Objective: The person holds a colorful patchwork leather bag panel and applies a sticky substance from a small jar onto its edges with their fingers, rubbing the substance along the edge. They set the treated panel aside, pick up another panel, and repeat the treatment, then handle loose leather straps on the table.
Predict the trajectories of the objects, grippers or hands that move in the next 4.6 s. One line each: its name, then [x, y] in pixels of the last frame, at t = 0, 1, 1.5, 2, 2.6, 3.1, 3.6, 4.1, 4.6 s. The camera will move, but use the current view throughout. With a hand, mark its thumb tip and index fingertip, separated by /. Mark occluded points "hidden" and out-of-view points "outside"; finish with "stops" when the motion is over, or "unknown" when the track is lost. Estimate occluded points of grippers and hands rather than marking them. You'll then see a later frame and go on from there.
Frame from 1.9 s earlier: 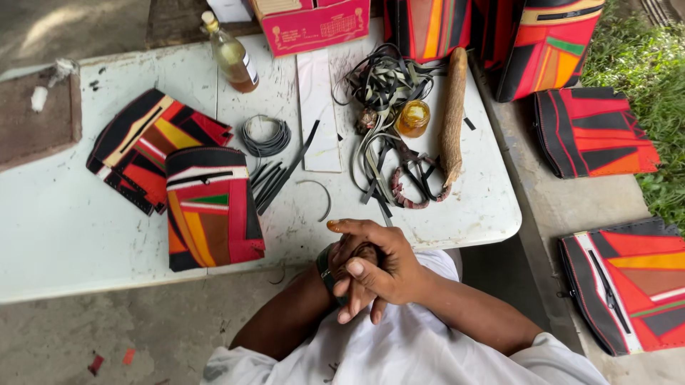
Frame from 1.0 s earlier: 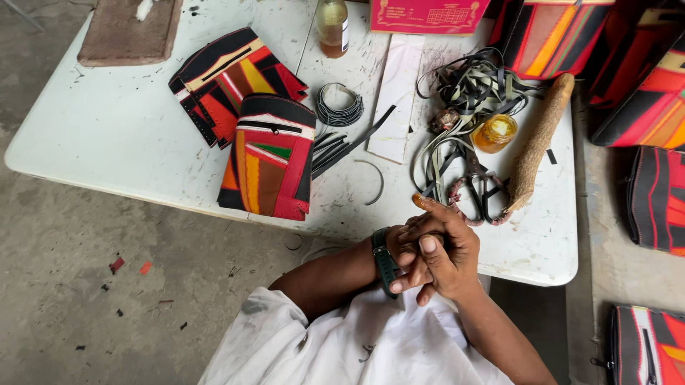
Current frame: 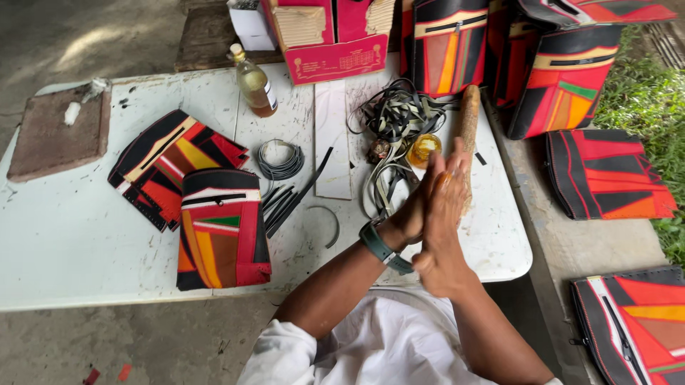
red, black and orange patchwork leather bag panel with white zipper trim: [642, 329] [642, 329] [642, 329] [644, 337] outside [587, 204] [486, 205] [426, 209] [409, 210]
left hand: [437, 153]/[469, 142] outside [379, 30]/[375, 10] [583, 342]/[644, 339] outside [567, 134]/[587, 140] [452, 190]/[456, 163] [390, 189]/[396, 164] [363, 184]/[369, 157]
right hand: [423, 249]/[457, 157] [455, 184]/[517, 137] [464, 211]/[503, 151] outside outside outside [564, 228]/[638, 176] [514, 211]/[617, 152] [474, 214]/[525, 143]

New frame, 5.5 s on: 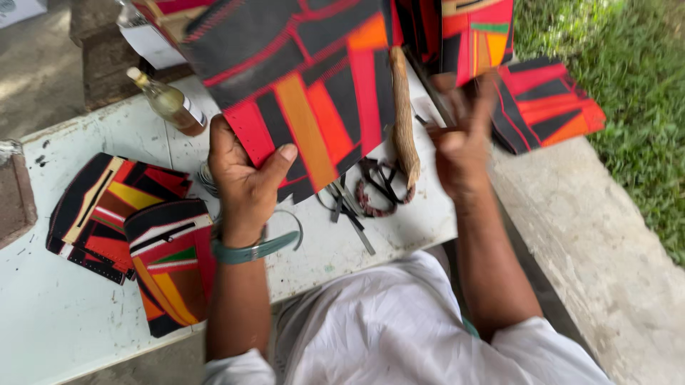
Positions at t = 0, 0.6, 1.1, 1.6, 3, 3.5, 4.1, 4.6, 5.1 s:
red, black and orange patchwork leather bag panel with white zipper trim: [300, 91] [320, 121] [227, 132] [261, 132] [290, 124] [288, 119] [285, 128] [251, 129] [268, 126]
left hand: [293, 140]/[257, 101] [306, 209]/[294, 159] [225, 188]/[192, 167] [262, 186]/[236, 163] [280, 176]/[257, 154] [287, 174]/[253, 148] [287, 167]/[260, 152] [259, 174]/[245, 143] [266, 174]/[262, 150]
right hand: [446, 136]/[495, 56] [375, 90]/[385, 37] [378, 146]/[365, 115] [374, 147]/[362, 126] [403, 159]/[382, 107] [390, 191]/[354, 152] [381, 199]/[346, 178] [397, 142]/[376, 125] [376, 155]/[364, 131]

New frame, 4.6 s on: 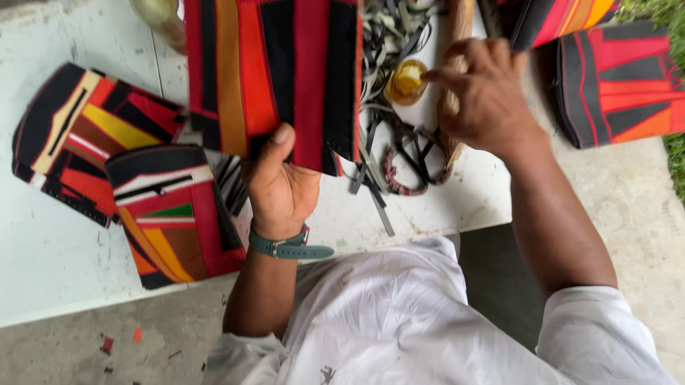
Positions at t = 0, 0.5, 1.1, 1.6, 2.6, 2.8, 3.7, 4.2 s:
red, black and orange patchwork leather bag panel with white zipper trim: [276, 70] [297, 65] [362, 82] [357, 69] [223, 75] [196, 73] [216, 88] [217, 94]
left hand: [283, 135]/[266, 88] [289, 131]/[285, 98] [314, 150]/[325, 149] [317, 139]/[328, 140] [297, 139]/[265, 114] [300, 133]/[260, 109] [342, 147]/[316, 120] [340, 153]/[318, 123]
right hand: [451, 107]/[430, 81] [417, 117]/[407, 83] [476, 98]/outside [454, 157]/[446, 115] [436, 128]/[431, 79] [421, 120]/[417, 84] [404, 218]/[413, 132] [415, 208]/[402, 137]

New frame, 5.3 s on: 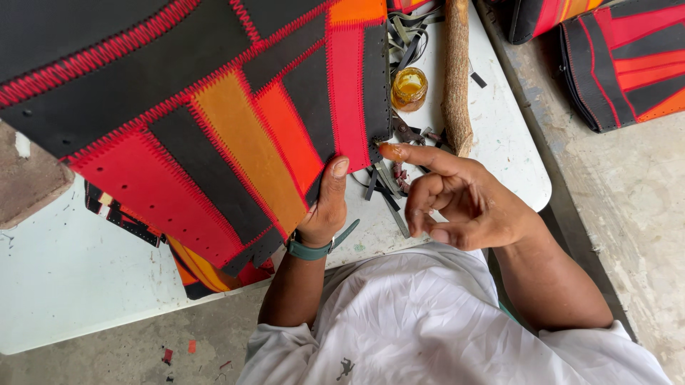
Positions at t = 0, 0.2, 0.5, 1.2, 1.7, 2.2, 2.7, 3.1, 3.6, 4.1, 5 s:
red, black and orange patchwork leather bag panel with white zipper trim: [236, 123] [226, 124] [231, 117] [235, 112] [228, 102] [270, 109] [323, 138] [243, 138] [233, 98] [218, 98] [268, 108]
left hand: [343, 160]/[315, 140] [337, 161]/[304, 141] [338, 162]/[306, 139] [341, 161]/[310, 137] [335, 159]/[302, 135] [341, 173]/[310, 150] [217, 238]/[280, 166] [257, 212]/[212, 187] [277, 159]/[250, 139] [271, 151]/[241, 135] [307, 169]/[278, 150]
right hand: [435, 235]/[394, 153] [431, 235]/[386, 163] [419, 237]/[386, 150] [438, 237]/[390, 156] [421, 232]/[389, 150] [453, 144]/[467, 39] [409, 150]/[407, 62] [425, 107]/[423, 46] [415, 112]/[413, 103] [461, 129]/[448, 85] [450, 154]/[431, 102]

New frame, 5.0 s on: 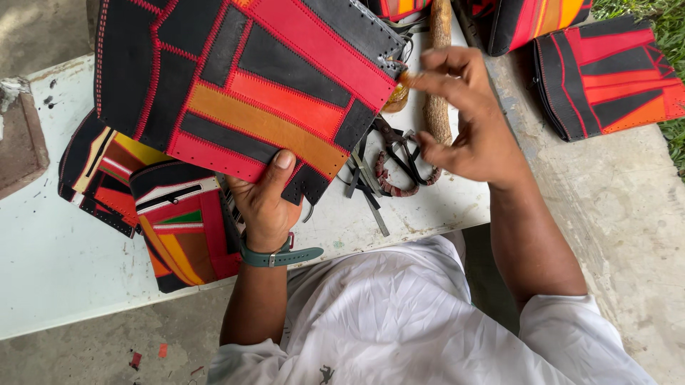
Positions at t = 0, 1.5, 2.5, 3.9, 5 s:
red, black and orange patchwork leather bag panel with white zipper trim: [248, 94] [270, 89] [258, 87] [335, 73] [449, 42]
left hand: [285, 157]/[257, 137] [310, 129]/[282, 113] [300, 149]/[275, 128] [320, 125]/[319, 113] [240, 163]/[295, 99]
right hand: [423, 149]/[404, 96] [376, 192]/[343, 182] [406, 145]/[396, 104] [384, 197]/[352, 174] [507, 87]/outside

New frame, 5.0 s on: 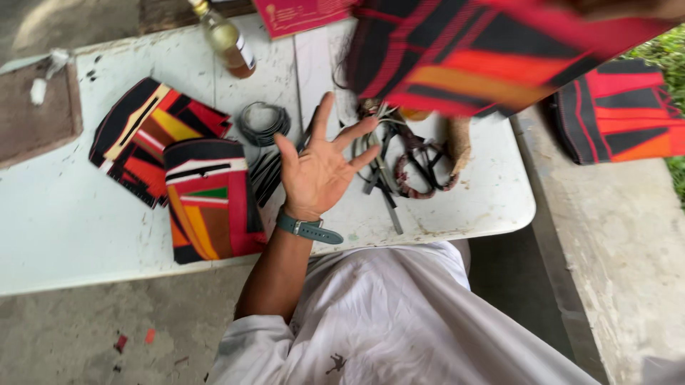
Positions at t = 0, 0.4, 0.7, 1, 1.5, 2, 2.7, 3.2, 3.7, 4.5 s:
red, black and orange patchwork leather bag panel with white zipper trim: [482, 53] [563, 57] [493, 105] [291, 96] [304, 93] [299, 99] [307, 99] [304, 100] [308, 100] [299, 98]
left hand: [278, 142]/[332, 93] [384, 164]/[374, 101] [422, 155]/[427, 131] [285, 155]/[266, 128] [287, 158]/[273, 134] [289, 160]/[270, 138] [296, 166]/[282, 145] [296, 170]/[280, 144] [300, 168]/[284, 142] [286, 162]/[268, 136]
right hand: [529, 97]/[476, 4] [568, 106]/[525, 36] [557, 118]/[523, 59] [493, 110]/[482, 62] [425, 127]/[415, 112] [450, 182]/[440, 106] [441, 177]/[437, 108] [443, 173]/[427, 115] [444, 168]/[422, 118] [437, 160]/[417, 114]

